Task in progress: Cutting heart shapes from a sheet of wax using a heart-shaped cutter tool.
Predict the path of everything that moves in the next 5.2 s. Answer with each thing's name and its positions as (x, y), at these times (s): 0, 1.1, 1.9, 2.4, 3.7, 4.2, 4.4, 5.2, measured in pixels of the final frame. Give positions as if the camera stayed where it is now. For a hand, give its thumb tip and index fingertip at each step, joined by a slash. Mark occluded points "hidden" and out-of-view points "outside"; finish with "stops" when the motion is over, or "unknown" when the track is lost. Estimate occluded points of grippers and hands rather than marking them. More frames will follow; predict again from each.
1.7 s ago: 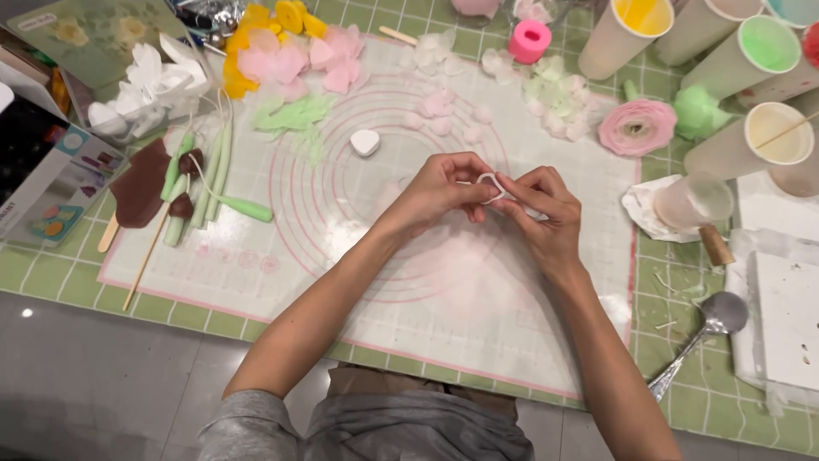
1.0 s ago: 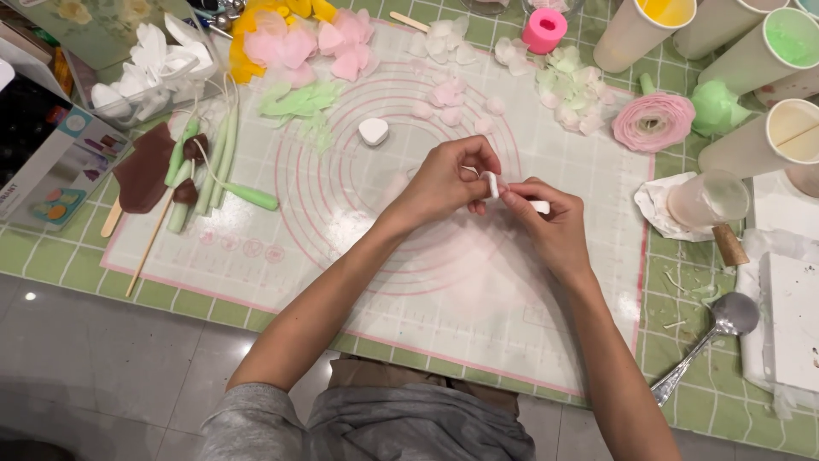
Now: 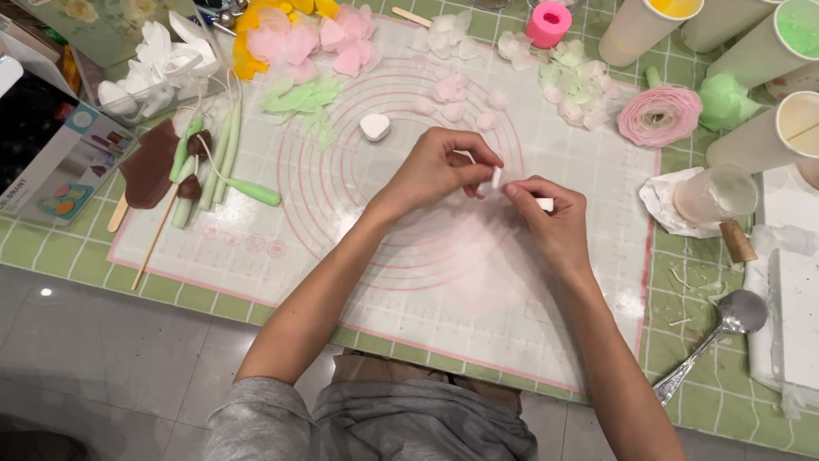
white heart-shaped outline cutter: (496, 178) (383, 96) stops
white domed petal mold half: (374, 125) (374, 125) (374, 125) (383, 127) (524, 182) (522, 186) (518, 187) (524, 179)
white cupped petal mold half: (544, 204) (510, 188) (509, 183) (513, 178) (519, 197) (516, 202) (512, 203) (519, 188)
left hand: (488, 170)/(494, 165) (508, 183)/(499, 180) (487, 153)/(484, 147) (378, 143)/(376, 129) (516, 189)/(519, 174) (515, 187)/(514, 179) (515, 182)/(510, 180) (526, 203)/(521, 167)
right hand: (510, 190)/(504, 192) (532, 182)/(500, 168) (533, 178)/(505, 168) (541, 175)/(510, 164) (532, 188)/(523, 165) (529, 191)/(520, 166) (525, 193)/(515, 168) (532, 185)/(523, 161)

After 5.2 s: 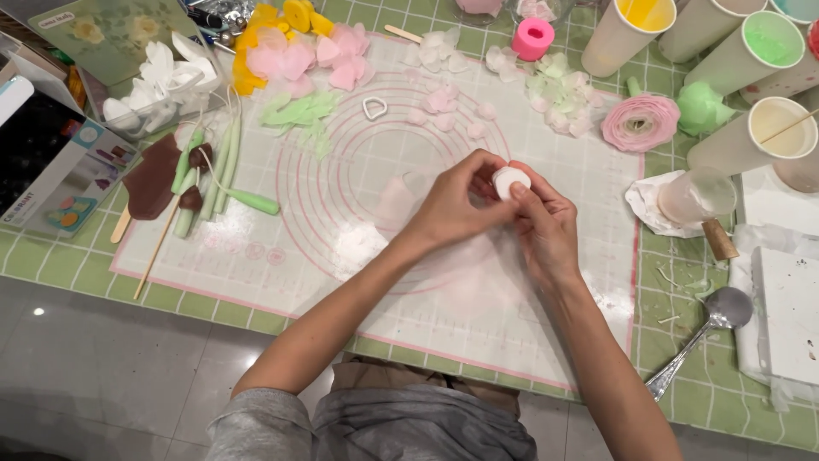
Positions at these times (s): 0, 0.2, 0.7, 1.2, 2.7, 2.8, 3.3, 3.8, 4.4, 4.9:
white heart-shaped outline cutter: (374, 109) (374, 109) (374, 109) (374, 109) (386, 196) (388, 198) (389, 199) (393, 199) (394, 197) (397, 203)
white domed petal mold half: (511, 182) (510, 184) (419, 139) (379, 151) stops
white cupped petal mold half: (507, 191) (505, 193) (510, 182) (512, 189) hidden hidden hidden hidden hidden (474, 206)
left hand: (513, 204)/(507, 171) (509, 205)/(508, 161) (429, 155)/(417, 136) (498, 203)/(497, 191) (396, 209)/(386, 178) (397, 211)/(388, 181) (393, 212)/(389, 186) (388, 205)/(381, 201) (393, 204)/(386, 194) (398, 210)/(400, 189)
right hand: (518, 188)/(510, 166) (517, 188)/(509, 164) (527, 182)/(511, 160) (523, 187)/(507, 178) (463, 208)/(453, 188) (446, 218)/(438, 202) (402, 209)/(400, 188) (403, 210)/(405, 192) (414, 213)/(408, 190) (453, 213)/(452, 187)

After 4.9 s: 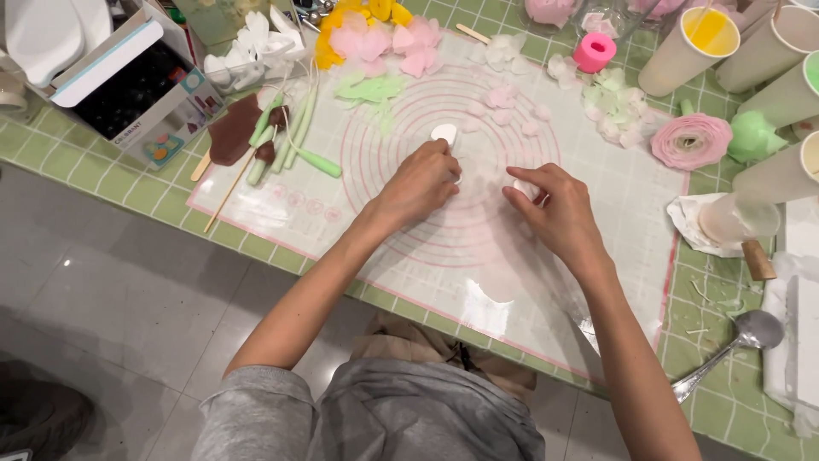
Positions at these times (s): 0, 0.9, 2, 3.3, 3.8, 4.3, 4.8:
white heart-shaped outline cutter: (454, 178) (451, 174) (521, 138) (540, 123) (513, 100) (485, 76) (485, 76)
white cupped petal mold half: (526, 190) (526, 197) (537, 178) (559, 188) (576, 187) (555, 190) (544, 186)
thin pale pink wax heart: hidden hidden (510, 147) (539, 169) (571, 157) (548, 158) (546, 181)
left hand: (450, 188)/(456, 169) (441, 192)/(453, 167) (516, 151)/(518, 144) (539, 165)/(537, 159) (478, 116)/(487, 105) (535, 148)/(530, 147) (540, 177)/(531, 176)
right hand: (506, 193)/(508, 170) (508, 200)/(506, 179) (553, 169)/(532, 152) (554, 176)/(548, 170) (587, 168)/(575, 167) (563, 174)/(551, 171) (566, 175)/(542, 162)

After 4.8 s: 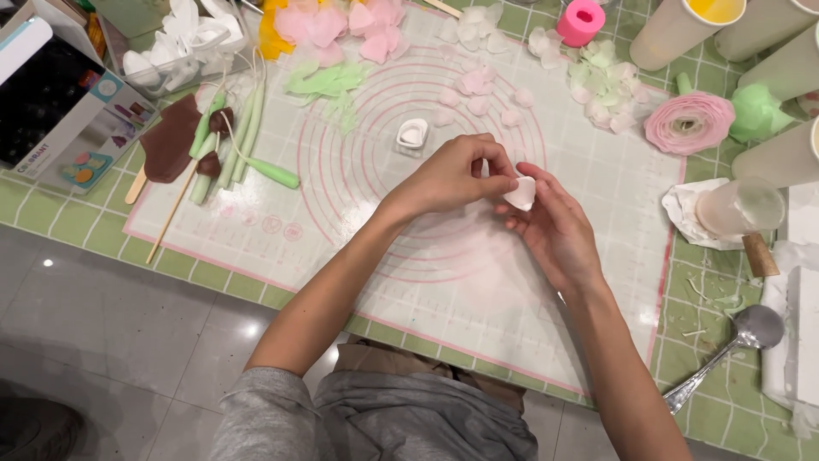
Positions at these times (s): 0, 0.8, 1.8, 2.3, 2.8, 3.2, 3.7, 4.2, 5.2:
white domed petal mold half: (413, 131) (413, 131) (474, 127) (525, 182) (545, 173) (532, 180) (532, 194) (544, 190) (544, 189)
white cupped petal mold half: (520, 193) (510, 199) (524, 187) (524, 195) (543, 183) (534, 189) (531, 202) (543, 197) (540, 201)
left hand: (514, 188)/(505, 185) (503, 188)/(496, 176) (466, 154)/(476, 113) (518, 208)/(536, 171) (535, 200)/(548, 157) (528, 195)/(525, 180) (530, 208)/(531, 196) (538, 210)/(543, 192) (538, 207)/(542, 184)
right hand: (544, 182)/(517, 165) (528, 191)/(508, 177) (549, 186)/(524, 172) (556, 181)/(525, 170) (548, 188)/(544, 158) (538, 197)/(540, 171) (538, 204)/(543, 195) (555, 200)/(556, 193) (554, 196)/(550, 189)

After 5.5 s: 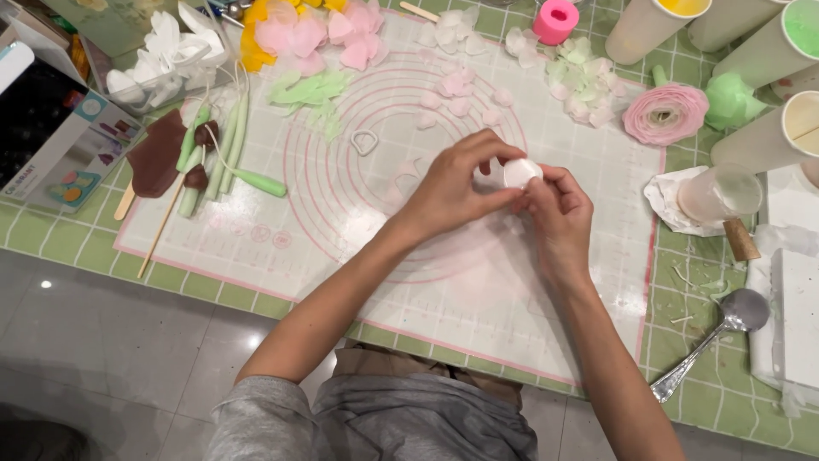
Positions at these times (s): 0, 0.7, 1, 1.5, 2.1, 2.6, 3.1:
white heart-shaped outline cutter: (363, 142) (363, 142) (363, 142) (363, 142) (361, 140) (359, 138) (402, 207)
white domed petal mold half: (520, 172) (414, 145) (406, 146) stops
white cupped petal mold half: (523, 184) (540, 175) (531, 180) (522, 189) (531, 171) (530, 172) (471, 216)
thin pale pink wax heart: hidden (540, 171) (529, 176) (520, 181) (397, 109) (387, 111) (387, 111)
left hand: (519, 197)/(522, 159) (419, 158)/(411, 133) (503, 185)/(506, 165) (507, 189)/(507, 185) (391, 113)/(395, 105) (349, 150)/(365, 127) (405, 221)/(413, 176)
right hand: (534, 181)/(529, 173) (564, 175)/(528, 160) (553, 183)/(521, 171) (536, 188)/(516, 186) (553, 169)/(524, 162) (545, 174)/(532, 147) (449, 215)/(450, 207)

